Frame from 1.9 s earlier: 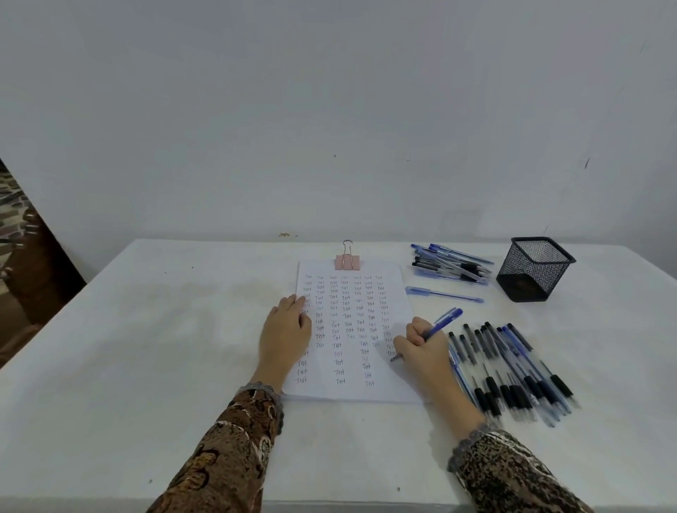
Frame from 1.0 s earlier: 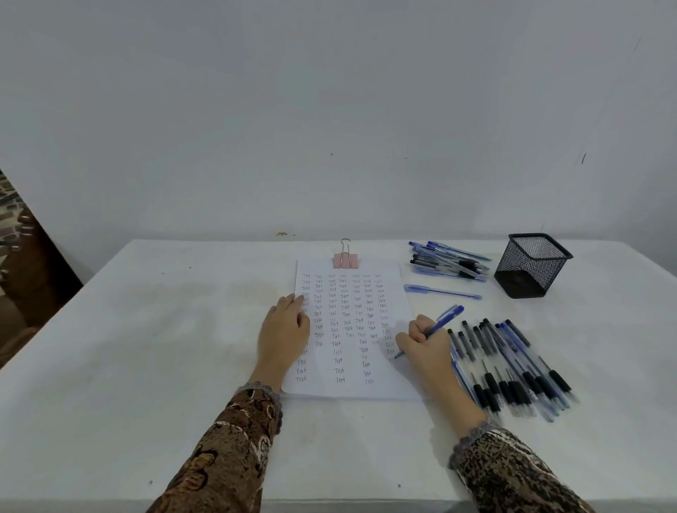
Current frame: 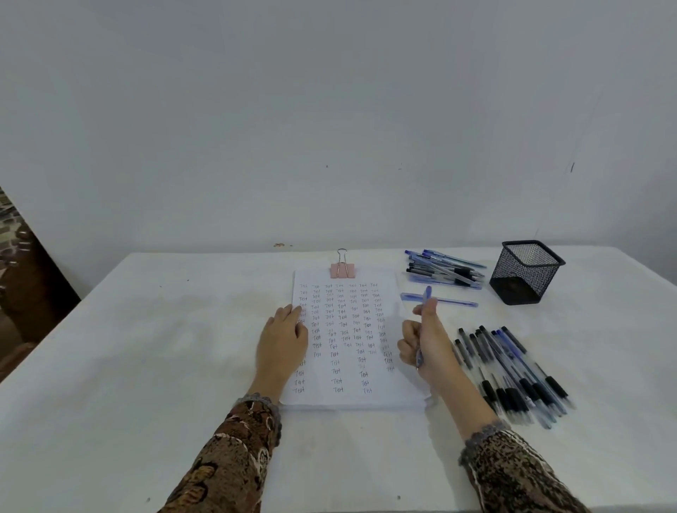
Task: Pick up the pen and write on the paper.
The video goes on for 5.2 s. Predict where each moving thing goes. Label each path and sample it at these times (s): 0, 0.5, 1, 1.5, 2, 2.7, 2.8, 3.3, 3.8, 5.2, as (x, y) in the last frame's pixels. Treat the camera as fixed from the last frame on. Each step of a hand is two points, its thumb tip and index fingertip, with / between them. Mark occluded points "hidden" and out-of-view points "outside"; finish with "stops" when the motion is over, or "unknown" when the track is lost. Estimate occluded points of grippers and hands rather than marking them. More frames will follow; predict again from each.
dark blue click pen: (423, 326) (419, 343) (506, 317) (500, 353) stops
light blue capped ballpoint pen: (439, 300) (439, 300) (439, 300) (439, 300) (437, 301) (372, 333) (373, 333) (383, 318) (370, 319) (429, 344)
left hand: (298, 322)/(298, 304) (297, 322)/(299, 305) (297, 322)/(298, 304) (298, 322)/(298, 304) (298, 320)/(297, 301) (348, 330)/(351, 325) (347, 329)/(350, 323) (342, 330)/(345, 326) (337, 328)/(341, 325) (300, 328)/(298, 307)
right hand: (429, 297)/(411, 316) (426, 317)/(417, 317) (495, 309)/(492, 312) (486, 350)/(490, 341) (426, 293)/(427, 293) (358, 334)/(374, 347) (354, 329)/(371, 340) (393, 306)/(392, 308) (374, 315)/(375, 317) (398, 362)/(417, 359)

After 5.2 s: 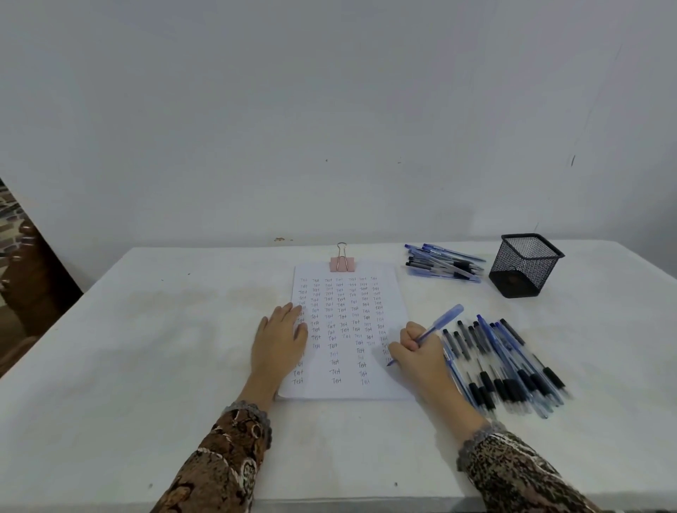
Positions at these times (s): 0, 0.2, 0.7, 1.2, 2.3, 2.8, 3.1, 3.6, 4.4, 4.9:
light blue capped ballpoint pen: (426, 334) (424, 335) (424, 334) (426, 332) (364, 322) (389, 284) (375, 310) (363, 317) (452, 308) (524, 358)
left hand: (300, 320)/(297, 300) (300, 320)/(297, 301) (299, 321)/(297, 301) (300, 322)/(297, 301) (343, 327)/(349, 323) (334, 322)/(340, 319) (336, 326)/(336, 322) (335, 329)/(340, 325) (299, 316)/(295, 296) (299, 322)/(296, 304)
right hand: (396, 353)/(415, 350) (394, 351)/(415, 352) (393, 351)/(415, 351) (397, 351)/(418, 350) (344, 331)/(353, 341) (389, 265)/(381, 279) (382, 299)/(374, 308) (355, 315)/(348, 322) (459, 310)/(457, 306) (524, 357)/(523, 357)

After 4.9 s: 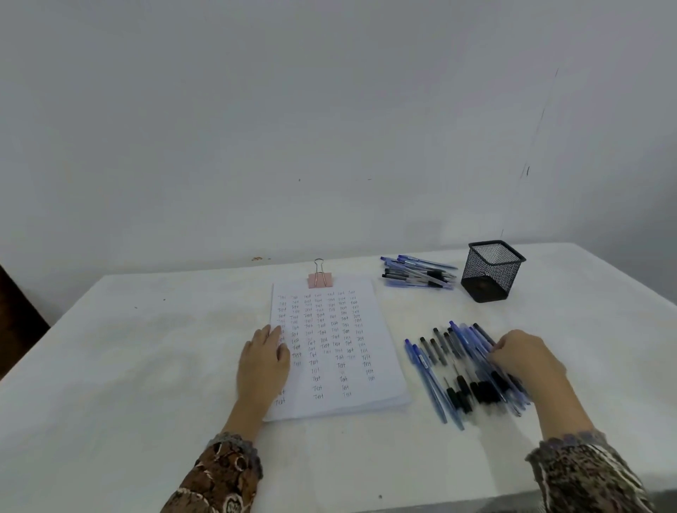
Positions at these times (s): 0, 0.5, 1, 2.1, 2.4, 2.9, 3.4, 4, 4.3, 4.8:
light blue capped ballpoint pen: (495, 360) hidden hidden (480, 354) stops
grey ballpoint pen with blue cap: hidden (418, 270) (415, 276) (349, 339) (349, 338) (355, 303) (337, 331) (366, 279) (401, 341) (407, 355)
left hand: (279, 341)/(275, 322) (282, 339)/(277, 323) (282, 342)/(278, 331) (313, 349)/(315, 343) (306, 348)/(310, 345) (307, 339)/(306, 336) (299, 340)/(302, 336) (284, 332)/(281, 316) (277, 344)/(276, 326) (277, 343)/(276, 324)
right hand: (497, 358)/(497, 359) (427, 277)/(420, 269) (424, 276)/(412, 276) (321, 343)/(338, 353) (316, 343)/(347, 354) (369, 285)/(369, 284) (348, 327)/(355, 325) (370, 293)/(366, 294) (369, 349)/(376, 341) (381, 372)/(400, 372)

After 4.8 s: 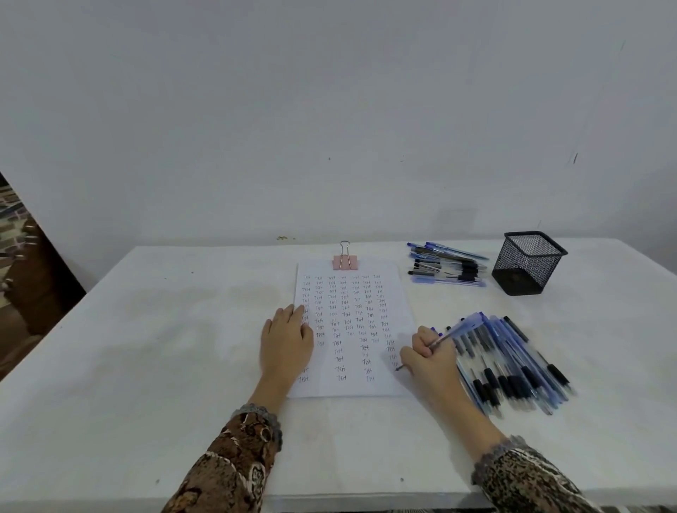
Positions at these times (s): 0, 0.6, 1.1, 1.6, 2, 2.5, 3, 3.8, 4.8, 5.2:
grey ballpoint pen with blue cap: (435, 343) (435, 340) (435, 339) (436, 338) (464, 286) (369, 318) (392, 288) (372, 315) (487, 355) (484, 356)
left hand: (301, 322)/(300, 303) (300, 321)/(299, 302) (301, 322)/(300, 303) (301, 321)/(301, 303) (301, 322)/(301, 304) (336, 325)/(333, 308) (326, 318)/(327, 318) (336, 328)/(337, 321) (298, 322)/(293, 301) (298, 325)/(298, 308)
right hand: (406, 358)/(428, 360) (403, 356)/(429, 356) (405, 358)/(427, 357) (407, 354)/(427, 353) (445, 273)/(449, 302) (347, 316)/(354, 320) (365, 291)/(371, 296) (380, 307)/(377, 309) (497, 353)/(492, 357) (472, 291)/(473, 293)

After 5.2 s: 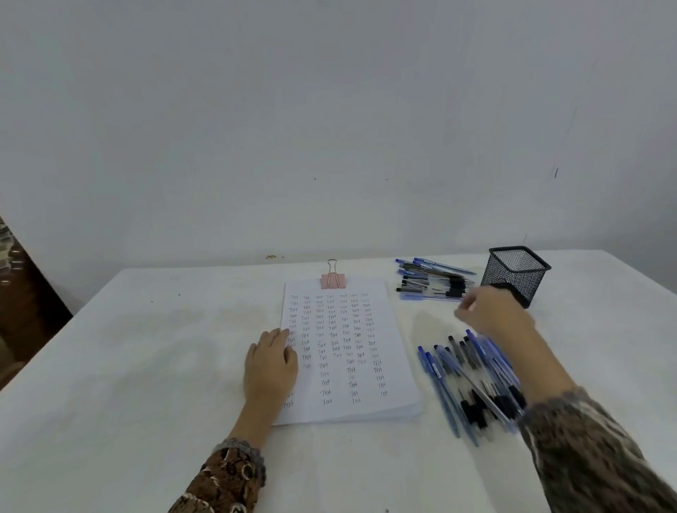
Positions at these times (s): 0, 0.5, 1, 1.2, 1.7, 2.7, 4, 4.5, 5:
light blue capped ballpoint pen: (434, 297) (434, 304) (362, 326) (359, 342) (363, 343) (350, 335) (410, 263) (396, 268) (393, 268)
left hand: (285, 347)/(285, 330) (287, 347)/(287, 338) (313, 342)/(313, 325) (324, 353)/(326, 352) (332, 355)/(324, 357) (321, 343)/(324, 340) (305, 339)/(293, 315) (301, 326)/(292, 302) (301, 326)/(291, 302)
right hand: (457, 309)/(458, 311) (417, 298)/(419, 294) (338, 321)/(341, 322) (335, 352)/(347, 359) (333, 350)/(361, 352) (364, 323)/(361, 326) (380, 277)/(395, 271) (376, 285)/(387, 280) (377, 284)/(383, 281)

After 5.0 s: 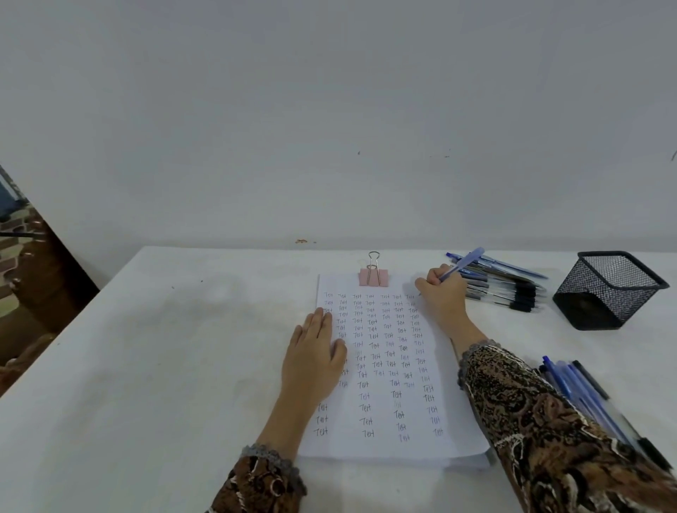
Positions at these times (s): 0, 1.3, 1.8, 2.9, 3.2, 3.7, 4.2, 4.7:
light blue capped ballpoint pen: (452, 271) (454, 273) (454, 241) (441, 300) (428, 336) (401, 346) (395, 364) (545, 404)
left hand: (337, 333)/(326, 302) (335, 333)/(326, 302) (336, 334)/(331, 312) (364, 350)/(364, 336) (369, 364)/(368, 341) (363, 357)/(368, 345) (368, 353)/(366, 342) (328, 339)/(323, 313)
right hand: (427, 285)/(438, 285) (430, 286)/(441, 287) (441, 243)/(441, 262) (431, 292)/(424, 310) (436, 328)/(425, 337) (396, 344)/(385, 354) (405, 379)/(403, 371) (561, 407)/(556, 411)

